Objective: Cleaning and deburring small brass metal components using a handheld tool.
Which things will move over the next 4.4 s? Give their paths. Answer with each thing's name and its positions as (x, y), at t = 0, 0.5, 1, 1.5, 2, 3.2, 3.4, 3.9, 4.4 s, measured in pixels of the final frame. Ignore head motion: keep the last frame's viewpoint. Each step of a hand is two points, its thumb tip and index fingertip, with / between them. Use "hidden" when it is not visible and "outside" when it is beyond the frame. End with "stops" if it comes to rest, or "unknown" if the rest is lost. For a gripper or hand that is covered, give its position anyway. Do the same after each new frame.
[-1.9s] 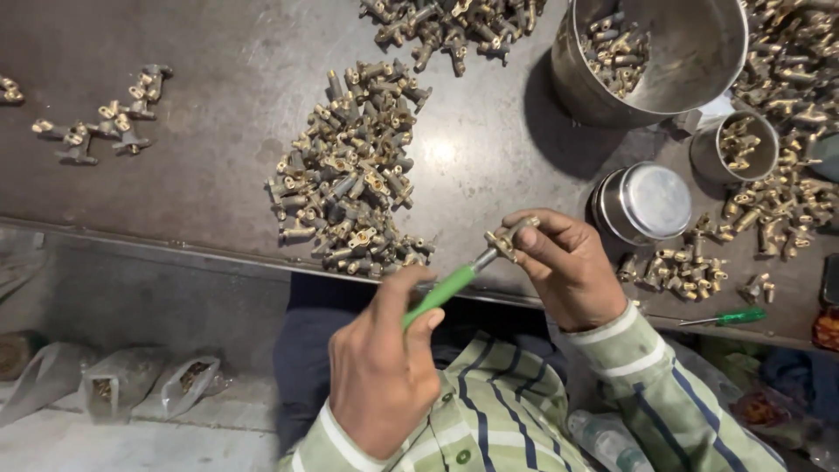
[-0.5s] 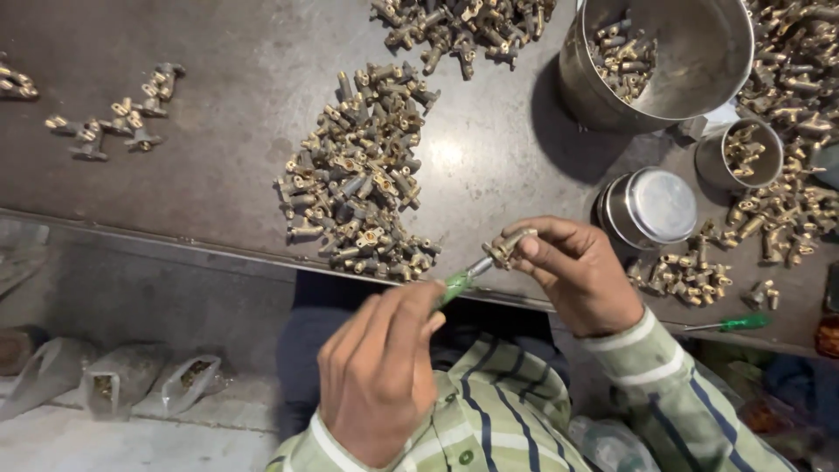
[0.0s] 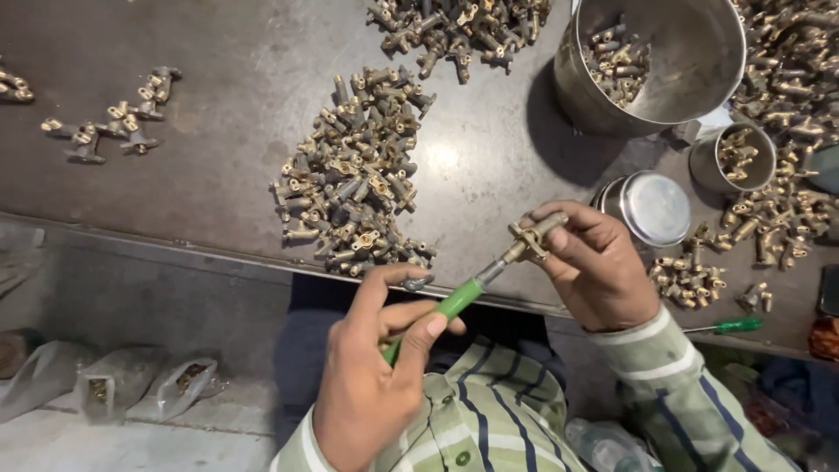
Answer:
green-handled hand tool: (454, 303) (441, 322) (477, 246) (369, 196) (313, 45) (372, 226) (382, 279) (439, 290) (435, 311)
heap of brass valve components: (354, 176) (354, 176) (354, 176) (354, 176) (349, 179) (368, 203) stops
brass valve component: (537, 233) (514, 272) (546, 216) hidden hidden hidden hidden hidden hidden
brass valve component: hidden hidden hidden hidden hidden hidden (471, 169) (491, 232) (478, 263)
left hand: (437, 314)/(425, 275) (434, 334)/(413, 283) (465, 271)/(466, 210) (388, 217)/(352, 167) (315, 68)/(283, 22) (357, 242)/(341, 201) (364, 300)/(344, 259) (431, 300)/(417, 266) (428, 327)/(409, 282)
right hand: (567, 228)/(547, 216) (531, 268)/(508, 253) (620, 203)/(580, 208) (489, 164)/(473, 161) (367, 86)/(359, 59) (495, 166)/(472, 146) (479, 168)/(469, 155) (508, 247)/(506, 236) (490, 293)/(490, 279)

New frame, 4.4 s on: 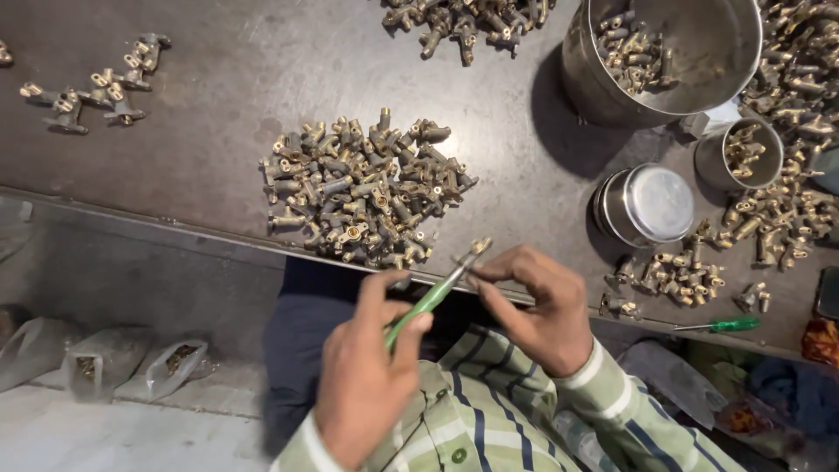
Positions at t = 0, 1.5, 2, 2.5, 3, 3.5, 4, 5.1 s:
green-handled hand tool: (429, 300) (435, 304) (524, 319) (552, 360) (566, 360) (552, 345) (454, 269) (395, 272)
brass valve component: (475, 253) (508, 240) (529, 273) (555, 312) (541, 290) (527, 268) (513, 246) (476, 227)
left hand: (421, 317)/(403, 270) (417, 321)/(402, 278) (445, 319)/(430, 251) (452, 311)/(466, 233) (459, 325)/(476, 250) (451, 320)/(453, 235) (447, 307)/(405, 237) (364, 292)/(353, 256)
right hand: (485, 284)/(486, 270) (497, 238)/(482, 221) (521, 275)/(497, 250) (513, 312)/(489, 283) (533, 300)/(495, 274) (529, 291)/(488, 273) (479, 238)/(461, 231) (505, 223)/(482, 216)

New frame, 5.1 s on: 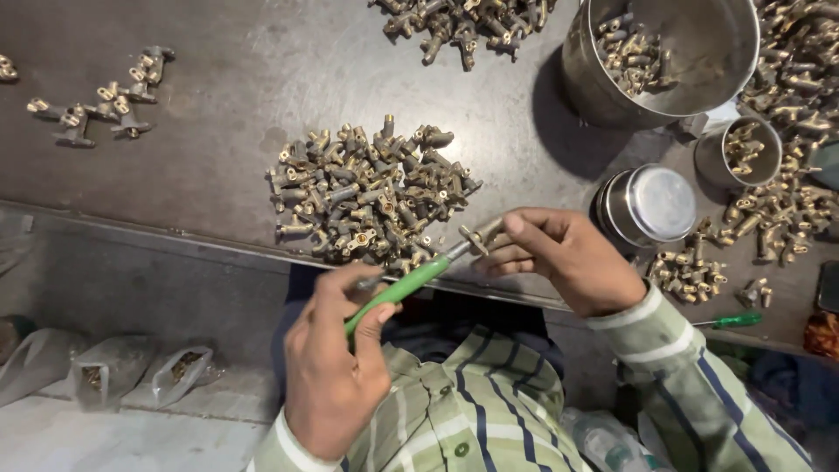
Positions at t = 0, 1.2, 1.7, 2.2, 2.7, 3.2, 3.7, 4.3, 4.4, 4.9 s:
green-handled hand tool: (409, 283) (426, 299) (450, 305) (439, 303) (427, 308) (431, 302) (433, 293) (398, 289) stops
brass valve component: (485, 235) (500, 242) (507, 238) (510, 232) (501, 250) (517, 240) (508, 249) (684, 56) (678, 41) hidden
left hand: (378, 303)/(368, 268) (403, 317)/(387, 282) (428, 321)/(428, 293) (428, 317)/(417, 280) (411, 322)/(396, 282) (421, 319)/(407, 280) (397, 321)/(403, 298) (387, 301)/(366, 256) (385, 302)/(363, 263) (385, 309)/(362, 274)
right hand: (514, 231)/(491, 224) (516, 238)/(503, 228) (524, 231)/(510, 224) (534, 215)/(510, 207) (514, 252)/(500, 245) (543, 241)/(524, 220) (527, 240)/(502, 233) (739, 63)/(734, 37) (772, 43)/(770, 20) (500, 217)/(500, 207)

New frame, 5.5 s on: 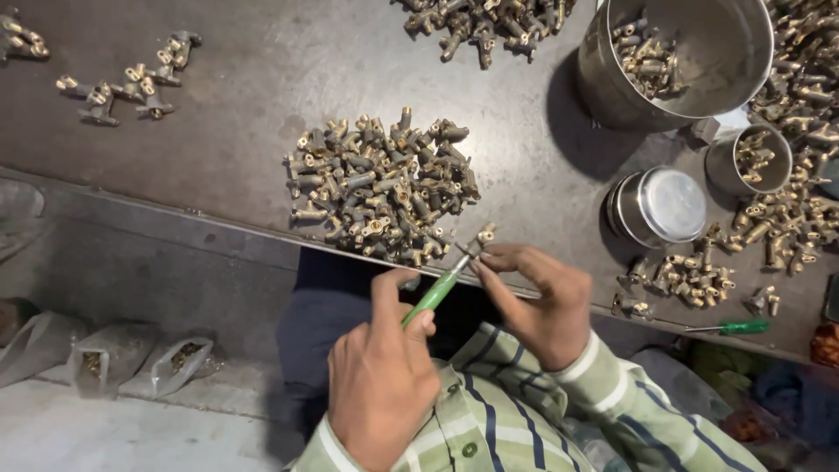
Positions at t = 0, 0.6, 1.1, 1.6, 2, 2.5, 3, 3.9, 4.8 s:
green-handled hand tool: (433, 295) (412, 302) (472, 292) (558, 346) (567, 346) (459, 283) (475, 270) (443, 281) (452, 293)
brass valve component: (478, 245) (458, 250) (522, 282) (572, 302) (579, 299) (526, 256) (565, 227) (511, 245) (552, 209)
left hand: (419, 321)/(409, 273) (403, 317)/(381, 277) (473, 310)/(438, 247) (460, 309)/(473, 233) (456, 299)/(484, 232) (462, 309)/(425, 248) (446, 297)/(447, 262) (412, 294)/(408, 268) (441, 308)/(426, 274)
right hand: (481, 270)/(485, 256) (472, 252)/(463, 224) (490, 281)/(462, 262) (529, 300)/(503, 264) (537, 296)/(506, 264) (494, 246)/(479, 241) (574, 209)/(549, 198) (532, 237)/(519, 226) (568, 201)/(549, 195)

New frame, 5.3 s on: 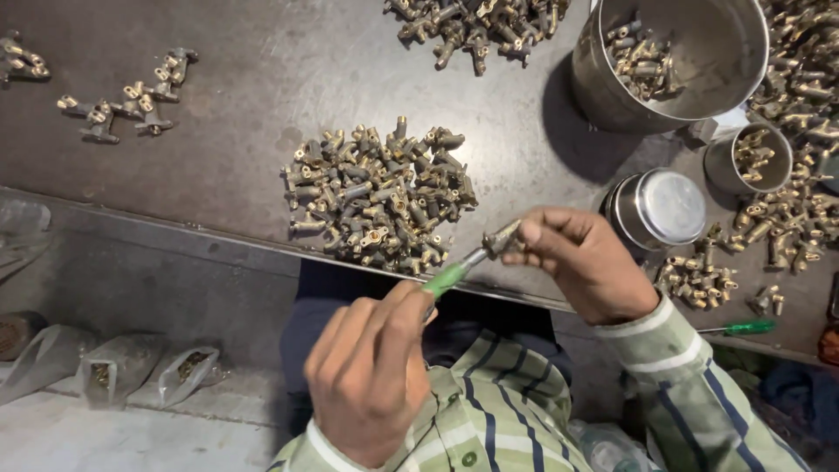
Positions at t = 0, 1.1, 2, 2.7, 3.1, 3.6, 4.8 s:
green-handled hand tool: (437, 286) (454, 313) (436, 285) (426, 297) (482, 265) (388, 279) (429, 305)
brass valve component: (505, 237) (563, 222) (500, 242) (481, 286) hidden hidden hidden
brass valve component: hidden hidden (453, 138) (453, 138) (453, 138) (439, 139) (474, 260)
left hand: (422, 306)/(418, 286) (433, 326)/(420, 290) (414, 309)/(406, 279) (406, 305)/(408, 256) (474, 278)/(462, 226) (376, 298)/(355, 263) (417, 327)/(397, 280)
right hand: (538, 229)/(511, 231) (570, 232)/(554, 214) (534, 233)/(512, 225) (610, 194)/(575, 193) (563, 218)/(544, 215) (446, 137)/(454, 133) (485, 281)/(487, 265)

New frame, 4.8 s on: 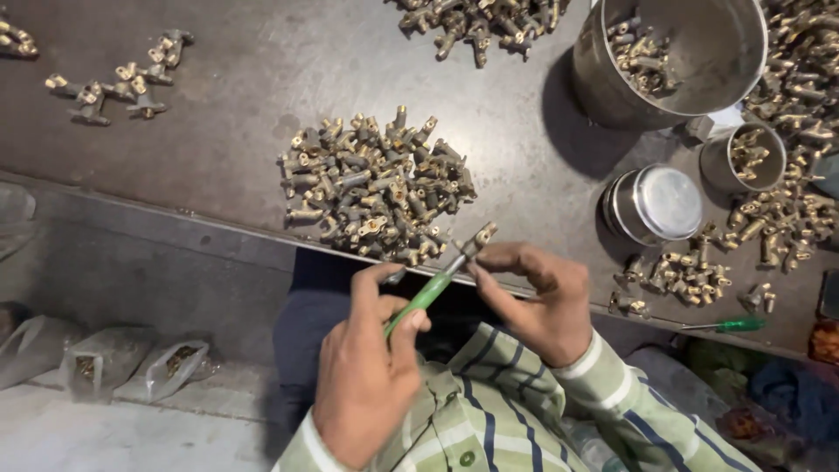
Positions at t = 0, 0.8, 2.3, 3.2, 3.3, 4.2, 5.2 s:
green-handled hand tool: (427, 294) (452, 292) (540, 327) (455, 274) (457, 278) (441, 288) (460, 291)
brass valve component: (477, 244) (535, 242) hidden (548, 220) (534, 237) (523, 236) (599, 178)
left hand: (415, 316)/(395, 268) (436, 302)/(415, 258) (492, 329)/(446, 230) (423, 294)/(418, 245) (419, 298)/(421, 253) (416, 302)/(408, 263) (442, 305)/(430, 275)
right hand: (484, 271)/(486, 255) (543, 218)/(517, 206) (529, 270)/(499, 252) (564, 237)/(535, 200) (553, 227)/(528, 221) (541, 234)/(521, 232) (614, 185)/(587, 177)

